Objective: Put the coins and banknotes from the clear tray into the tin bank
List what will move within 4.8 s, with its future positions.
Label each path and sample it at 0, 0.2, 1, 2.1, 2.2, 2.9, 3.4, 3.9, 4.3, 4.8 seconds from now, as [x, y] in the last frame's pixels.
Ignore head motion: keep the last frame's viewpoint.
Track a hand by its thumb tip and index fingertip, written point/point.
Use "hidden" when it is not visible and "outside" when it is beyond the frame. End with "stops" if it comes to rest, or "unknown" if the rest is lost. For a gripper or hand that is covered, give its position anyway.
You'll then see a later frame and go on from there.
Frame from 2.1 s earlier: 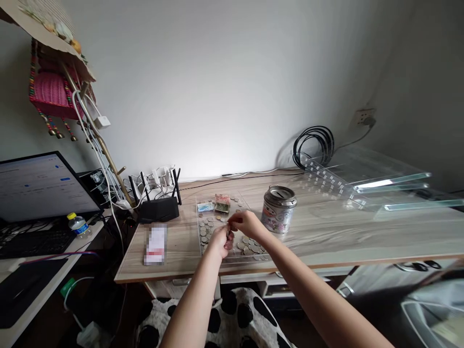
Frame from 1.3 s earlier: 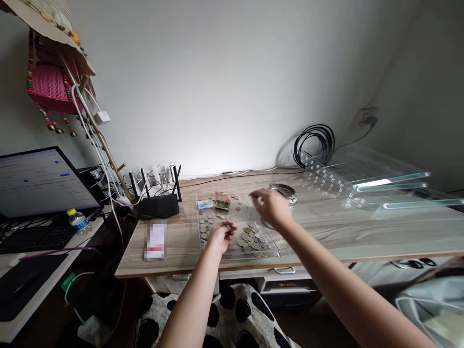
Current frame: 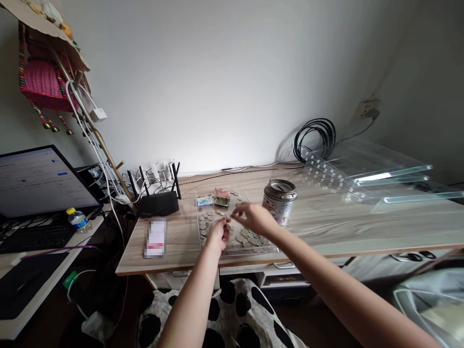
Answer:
left hand: [226, 218]/[229, 221] [225, 214]/[231, 223] [230, 226]/[229, 219] [220, 218]/[226, 217] [218, 217]/[226, 217] [218, 216]/[226, 217] [218, 216]/[225, 215] [213, 185]/[226, 186] [215, 187]/[225, 189] [205, 194]/[208, 194]
right hand: [238, 210]/[239, 213] [227, 225]/[227, 229] [274, 185]/[273, 184] [280, 186]/[280, 185] [270, 189]/[268, 187] [268, 194]/[267, 192] [277, 180]/[275, 180] [225, 202]/[225, 205] [266, 177]/[263, 180] [273, 171]/[272, 171]

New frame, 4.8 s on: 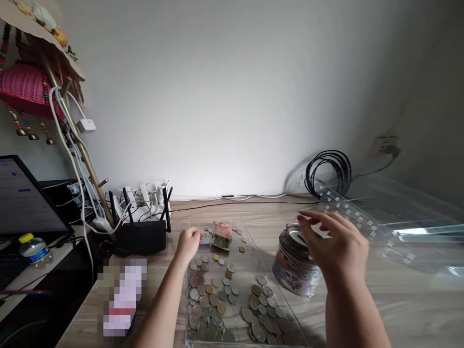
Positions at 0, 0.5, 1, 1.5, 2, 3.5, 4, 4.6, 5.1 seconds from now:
handful of coins: hidden hidden hidden [221, 325] [233, 326] [184, 271] [202, 280] [212, 285] [215, 289]
left hand: [199, 233]/[204, 234] [214, 262]/[215, 260] [219, 319]/[215, 294] [220, 345]/[229, 322] [226, 337]/[234, 339] [184, 258]/[184, 259] [201, 268]/[205, 265] [213, 279]/[213, 272] [212, 278]/[218, 277]

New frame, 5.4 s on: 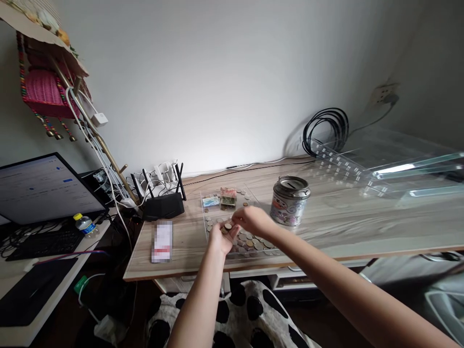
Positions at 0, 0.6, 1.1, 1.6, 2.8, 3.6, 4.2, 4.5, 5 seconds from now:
left hand: [226, 223]/[227, 220] [224, 219]/[231, 218] [228, 221]/[231, 220] [224, 220]/[230, 216] [221, 218]/[228, 216] [225, 220]/[231, 217] [246, 252]/[245, 236] [245, 252]/[247, 240] [250, 253]/[250, 247]
right hand: [237, 216]/[238, 219] [253, 202]/[250, 199] [242, 215]/[239, 217] [289, 181]/[292, 182] [279, 181]/[279, 181] [294, 182]/[292, 182] [261, 249]/[247, 233] [259, 246]/[256, 243] [264, 250]/[260, 250]

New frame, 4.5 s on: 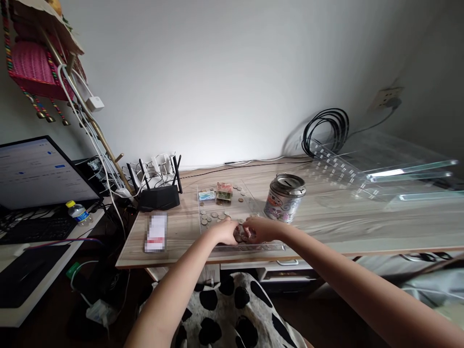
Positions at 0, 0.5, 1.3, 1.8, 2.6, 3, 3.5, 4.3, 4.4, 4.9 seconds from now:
handful of coins: [240, 233] [242, 234] [227, 224] [225, 224] hidden hidden hidden hidden hidden hidden
left hand: [237, 246]/[240, 235] [242, 247]/[242, 241] [229, 218]/[229, 213] [226, 216]/[228, 213] [224, 213]/[232, 212] [219, 210]/[230, 210] [225, 211]/[234, 210] [226, 213]/[230, 209] [226, 213]/[231, 209] [228, 214]/[235, 214]
right hand: [251, 241]/[248, 238] [256, 244]/[252, 244] [234, 213]/[233, 216] [287, 178]/[285, 179] [284, 183]/[278, 188] [242, 217]/[237, 214] [289, 181]/[292, 183] [265, 240]/[266, 241] [266, 239]/[267, 242] [237, 220]/[237, 222]

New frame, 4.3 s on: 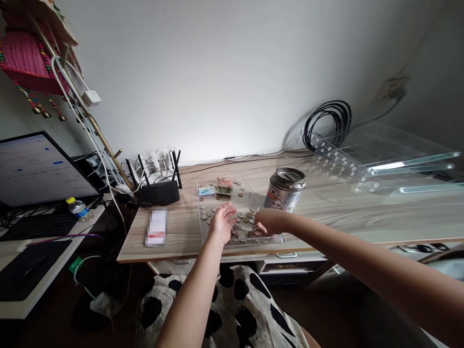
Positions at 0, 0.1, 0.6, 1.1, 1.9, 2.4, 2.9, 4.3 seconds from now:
left hand: [225, 207]/[229, 203] [226, 207]/[230, 203] [228, 208]/[234, 208] [227, 212]/[227, 208] [227, 211]/[227, 207] [226, 209]/[230, 209] [230, 209]/[234, 209] [234, 210]/[236, 206]
right hand: [264, 233]/[265, 233] [265, 232]/[266, 234] [236, 214]/[236, 216] [287, 171]/[289, 173] [283, 171]/[282, 172] [246, 191]/[244, 192] [237, 210]/[240, 215] [261, 188]/[259, 187]

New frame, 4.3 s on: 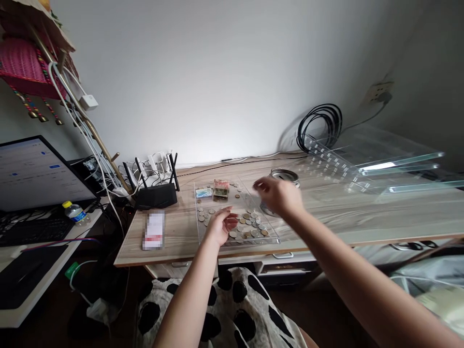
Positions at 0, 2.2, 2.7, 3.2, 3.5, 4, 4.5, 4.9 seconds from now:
handful of coins: hidden hidden hidden hidden hidden [218, 224] [208, 217] [205, 213]
folded green banknote: [220, 192] [226, 211] [215, 202] stops
left hand: [230, 211]/[233, 208] [257, 230]/[250, 221] [237, 222]/[240, 214] [235, 240]/[237, 231] [232, 242]/[238, 237] [225, 219]/[224, 216] [207, 209]/[205, 211] [205, 206]/[204, 206]
right hand: [256, 189]/[254, 189] [257, 217]/[249, 206] [256, 216]/[250, 204] [250, 216]/[249, 206] [249, 217]/[248, 207] [245, 235]/[235, 221] [243, 234]/[236, 228] [238, 237]/[234, 235]

